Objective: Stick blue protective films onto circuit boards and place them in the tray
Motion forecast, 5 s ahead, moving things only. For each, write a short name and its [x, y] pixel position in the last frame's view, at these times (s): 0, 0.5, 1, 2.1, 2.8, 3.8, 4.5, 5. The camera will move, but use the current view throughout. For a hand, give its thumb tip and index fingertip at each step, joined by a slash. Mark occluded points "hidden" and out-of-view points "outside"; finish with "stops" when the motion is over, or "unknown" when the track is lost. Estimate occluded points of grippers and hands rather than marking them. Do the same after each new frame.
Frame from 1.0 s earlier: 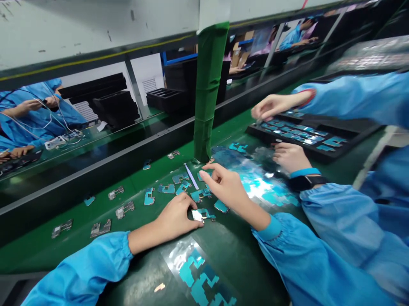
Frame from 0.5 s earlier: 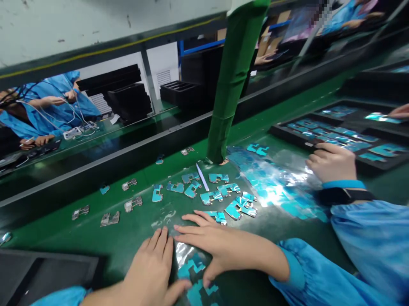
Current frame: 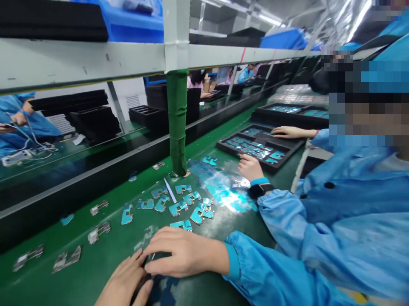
small circuit board: [98, 232] [98, 232] [98, 232] [98, 232] [98, 232] hidden [106, 214] [139, 230]
blue protective film: [184, 212] [199, 162] [193, 197] [183, 198] [191, 203] [157, 179] [156, 196] [145, 225]
circuit board with blue film: [127, 215] [127, 215] [127, 215] [128, 208] [146, 231] [127, 215] stops
clear plastic backing sheet: [160, 285] [172, 295] stops
left hand: [152, 285]/[155, 271] [172, 267]/[169, 243] [174, 234]/[173, 219] [124, 205]/[130, 205] [142, 242]/[143, 231] [116, 219]/[119, 212] [107, 218]/[109, 215] [145, 241]/[144, 221]
right hand: [154, 272]/[148, 271] [208, 172]/[206, 167] [202, 202]/[198, 196] [190, 203]/[186, 202] [196, 202]/[199, 201] [167, 181]/[169, 179] [163, 196]/[167, 195] [152, 221]/[156, 220]

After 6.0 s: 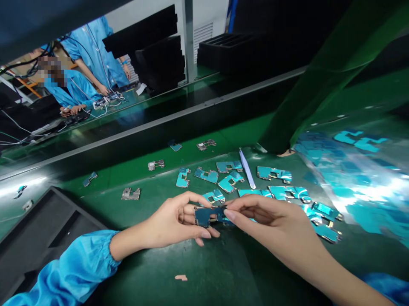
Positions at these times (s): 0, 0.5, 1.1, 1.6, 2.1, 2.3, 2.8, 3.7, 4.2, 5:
small circuit board: [212, 218] [212, 217] [213, 219] [213, 219] [212, 218] [208, 215] [232, 240] [391, 284] stops
small circuit board: [131, 194] [131, 194] [131, 194] [131, 194] [131, 194] [131, 194] [131, 194] [135, 178] [153, 186] [200, 208]
blue protective film: [211, 216] [211, 216] [212, 218] [212, 218] [211, 217] [207, 214] [230, 239] [391, 284] stops
blue protective film: outside outside outside outside outside outside outside outside [232, 276] [227, 208]
clear plastic backing sheet: [219, 265] [219, 265] [219, 265] [219, 265] [219, 265] [219, 265] [219, 265] [219, 265] [220, 257] [200, 279]
left hand: [213, 237]/[210, 208] [214, 236]/[207, 209] [213, 237]/[208, 212] [215, 238]/[206, 213] [219, 236]/[204, 210] [217, 235]/[201, 209] [200, 229]/[201, 222] [137, 180]/[130, 179] unknown
right hand: [226, 211]/[227, 214] [227, 212]/[227, 216] [229, 212]/[230, 219] [228, 214]/[229, 219] [224, 211]/[223, 210] [212, 217]/[212, 201] [230, 242]/[226, 231] outside outside [232, 207]/[225, 208]

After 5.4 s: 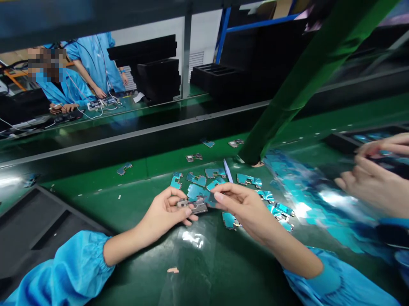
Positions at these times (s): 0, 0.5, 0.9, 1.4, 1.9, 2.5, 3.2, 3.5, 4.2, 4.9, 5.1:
small circuit board: [193, 207] [182, 210] [188, 211] [192, 211] [202, 215] [200, 219] [193, 216] [193, 211] [193, 209] [191, 235] [191, 235]
blue protective film: [201, 195] [213, 189] [205, 188] [195, 202] [199, 209] [199, 202] [204, 188] [200, 198] [220, 185] [194, 207] [186, 222]
left hand: [196, 211]/[183, 201] [190, 208]/[190, 192] [192, 209]/[181, 198] [193, 210]/[187, 197] [188, 202]/[198, 202] [188, 199]/[198, 209] [198, 214]/[190, 211] [192, 205]/[190, 200] [184, 203]/[195, 200] [174, 227]/[174, 219] [170, 237]/[170, 210]
right hand: [214, 195]/[210, 194] [216, 186]/[213, 188] [215, 193]/[213, 192] [206, 204]/[206, 203] [211, 208]/[213, 209] [211, 203]/[211, 202] [217, 196]/[219, 198] [214, 201]/[213, 196] [232, 184]/[230, 184] [205, 208]/[206, 209] [197, 224]/[199, 223]

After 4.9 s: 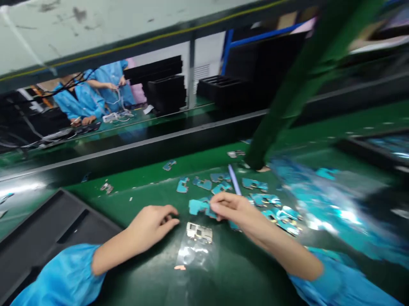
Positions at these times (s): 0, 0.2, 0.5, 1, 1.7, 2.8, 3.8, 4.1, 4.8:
lavender tweezers: [234, 179] [234, 179] [234, 179] [238, 173] [171, 192] [143, 197] [146, 194] [191, 193] [207, 225]
blue protective film: [201, 207] [196, 220] [186, 232] [179, 219] [183, 224] [183, 225] [186, 225] [173, 207] [199, 203]
tiny pale pad: [130, 199] [130, 199] [130, 199] [130, 199] [130, 199] [130, 199] [135, 196] [175, 192] [194, 221]
left hand: [182, 223]/[183, 218] [179, 232]/[179, 209] [183, 234]/[181, 223] [181, 222]/[175, 210] [183, 302]/[190, 252] [181, 295]/[190, 253] [182, 299]/[192, 254] [174, 262]/[182, 237] [180, 240]/[189, 235]
right hand: [210, 205]/[212, 207] [203, 219]/[206, 220] [192, 234]/[195, 231] [236, 175]/[241, 179] [174, 198]/[170, 190] [147, 197]/[147, 203] [147, 194]/[145, 196] [188, 196]/[191, 197] [207, 225]/[205, 231]

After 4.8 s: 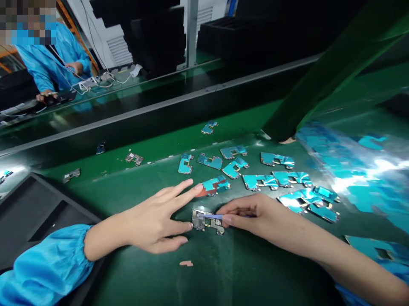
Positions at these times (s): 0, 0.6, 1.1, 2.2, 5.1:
lavender tweezers: [216, 217] [215, 217] [214, 216] [215, 220] [235, 211]
small circuit board: [208, 221] [208, 221] [208, 221] [208, 221] [206, 233]
left hand: [182, 239]/[192, 230] [182, 238]/[196, 224] [182, 234]/[198, 217] [188, 219]/[190, 215] [191, 262]/[196, 223]
right hand: [218, 218]/[213, 224] [218, 215]/[211, 218] stops

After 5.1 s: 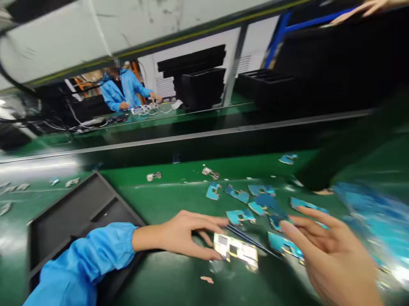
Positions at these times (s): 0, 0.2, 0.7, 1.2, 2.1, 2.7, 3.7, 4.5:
small circuit board: [235, 251] [239, 238] [246, 236] [259, 229] [275, 233] stops
blue protective film: hidden [268, 230] [250, 231] [259, 212] [276, 229] [278, 230] stops
left hand: [223, 266]/[227, 239] [233, 247]/[228, 226] [242, 239]/[236, 223] [270, 245]/[252, 231] [254, 213]/[272, 224] [263, 222]/[273, 229] [261, 223]/[272, 233] [264, 225]/[274, 228]

